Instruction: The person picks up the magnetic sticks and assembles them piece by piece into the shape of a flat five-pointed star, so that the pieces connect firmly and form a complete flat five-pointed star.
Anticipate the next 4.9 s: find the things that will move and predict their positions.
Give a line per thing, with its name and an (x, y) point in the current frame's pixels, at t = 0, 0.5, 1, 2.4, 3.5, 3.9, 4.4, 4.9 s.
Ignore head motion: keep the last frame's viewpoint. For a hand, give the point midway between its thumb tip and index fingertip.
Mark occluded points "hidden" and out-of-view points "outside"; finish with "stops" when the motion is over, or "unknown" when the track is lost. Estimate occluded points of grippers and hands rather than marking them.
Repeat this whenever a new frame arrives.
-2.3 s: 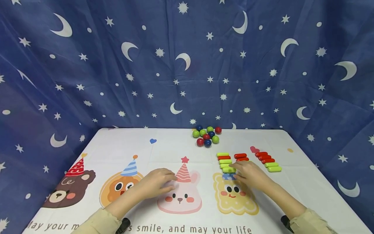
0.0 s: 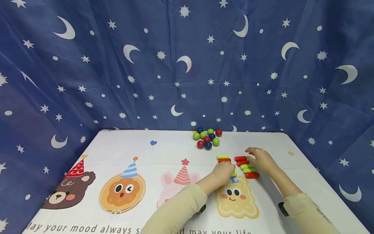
lime green magnetic stick: (234, 174) (232, 178) (221, 177) (178, 175) (183, 166) (184, 165) (183, 171) (180, 177)
green magnetic ball: (216, 142) (216, 142) (216, 142) (216, 145) (198, 148) (191, 156) (186, 161) (181, 167)
left hand: (230, 174) (227, 179) (219, 179) (179, 177) (183, 168) (183, 167) (182, 173) (181, 180)
right hand: (245, 155) (233, 153) (223, 148) (215, 144) (198, 147) (192, 155) (188, 159) (202, 161)

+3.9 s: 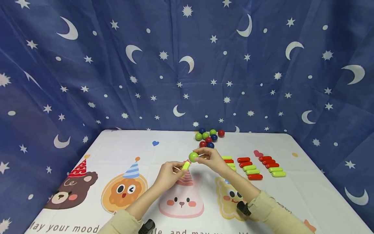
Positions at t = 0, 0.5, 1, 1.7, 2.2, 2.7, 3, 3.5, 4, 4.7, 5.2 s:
lime green magnetic stick: (186, 166) (185, 172) (182, 178) (182, 184) (182, 189) (182, 191) (183, 189) (183, 186) stops
green magnetic ball: (193, 157) (188, 162) (183, 168) (182, 172) (181, 176) (182, 176) (183, 173) (181, 173) (179, 171) stops
red magnetic stick: (228, 161) (228, 161) (228, 161) (228, 161) (228, 161) (225, 161) (225, 161) (222, 161) (208, 163) (188, 165) (186, 162)
left hand: (185, 168) (185, 174) (183, 181) (182, 180) (184, 181) (186, 175) (186, 173) (182, 173) (181, 171) stops
right hand: (194, 156) (190, 160) (204, 162) (227, 165) (229, 161) (227, 161) (227, 162) (225, 162) (209, 161) (190, 161) (193, 153)

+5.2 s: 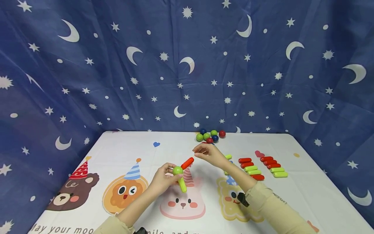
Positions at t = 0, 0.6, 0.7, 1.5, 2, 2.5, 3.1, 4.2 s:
lime green magnetic stick: (182, 185) (178, 185) (178, 186) (176, 188) (178, 188) (177, 185) (176, 183) (174, 190)
green magnetic ball: (178, 171) (173, 172) (172, 172) (172, 173) (174, 173) (173, 172) (171, 169) (165, 181)
red magnetic stick: (187, 163) (183, 163) (182, 163) (182, 165) (184, 165) (183, 164) (179, 162) (170, 173)
red magnetic ball: (204, 146) (204, 146) (204, 146) (202, 147) (200, 148) (193, 150) (188, 153) (175, 165)
left hand: (180, 172) (175, 173) (174, 173) (174, 174) (175, 174) (175, 172) (173, 169) (166, 182)
right hand: (194, 154) (204, 146) (204, 145) (201, 147) (199, 149) (192, 149) (188, 151) (188, 157)

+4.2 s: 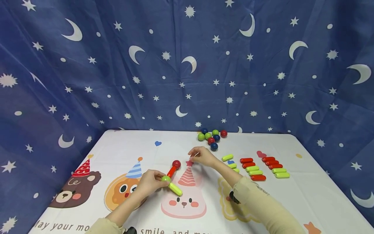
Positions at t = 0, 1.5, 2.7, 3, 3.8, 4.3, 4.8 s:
lime green magnetic stick: (175, 189) (172, 187) (173, 187) (174, 187) (175, 181) (177, 183) (176, 185)
red magnetic ball: (176, 164) (173, 163) (173, 163) (173, 162) (169, 162) (171, 162) (172, 163)
green magnetic ball: (201, 136) (199, 137) (197, 151) (196, 159) (188, 175) (186, 182) (185, 186)
left hand: (167, 181) (164, 182) (171, 182) (172, 187) (173, 182) (173, 183) (173, 185)
right hand: (190, 157) (198, 136) (196, 151) (195, 158) (187, 175) (184, 182) (196, 179)

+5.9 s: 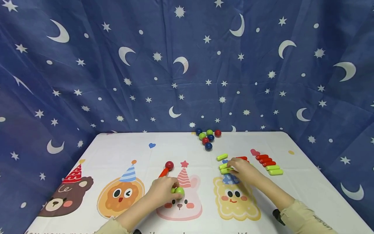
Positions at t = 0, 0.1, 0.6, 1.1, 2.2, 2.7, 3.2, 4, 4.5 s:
lime green magnetic stick: (226, 171) (226, 171) (225, 171) (225, 173) (195, 186) (186, 186) (185, 183) stops
right hand: (228, 171) (229, 170) (229, 172) (228, 174) (196, 185) (188, 185) (187, 179) (201, 142) (199, 136)

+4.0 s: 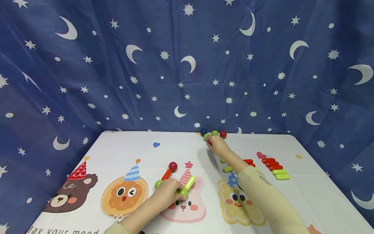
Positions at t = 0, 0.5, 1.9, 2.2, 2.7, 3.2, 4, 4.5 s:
green magnetic ball: (207, 136) (206, 137) (198, 146) (198, 152) (195, 170) (196, 174) (195, 174) (198, 176)
right hand: (206, 142) (204, 137) (196, 146) (196, 152) (195, 169) (195, 173) (195, 174) (210, 164)

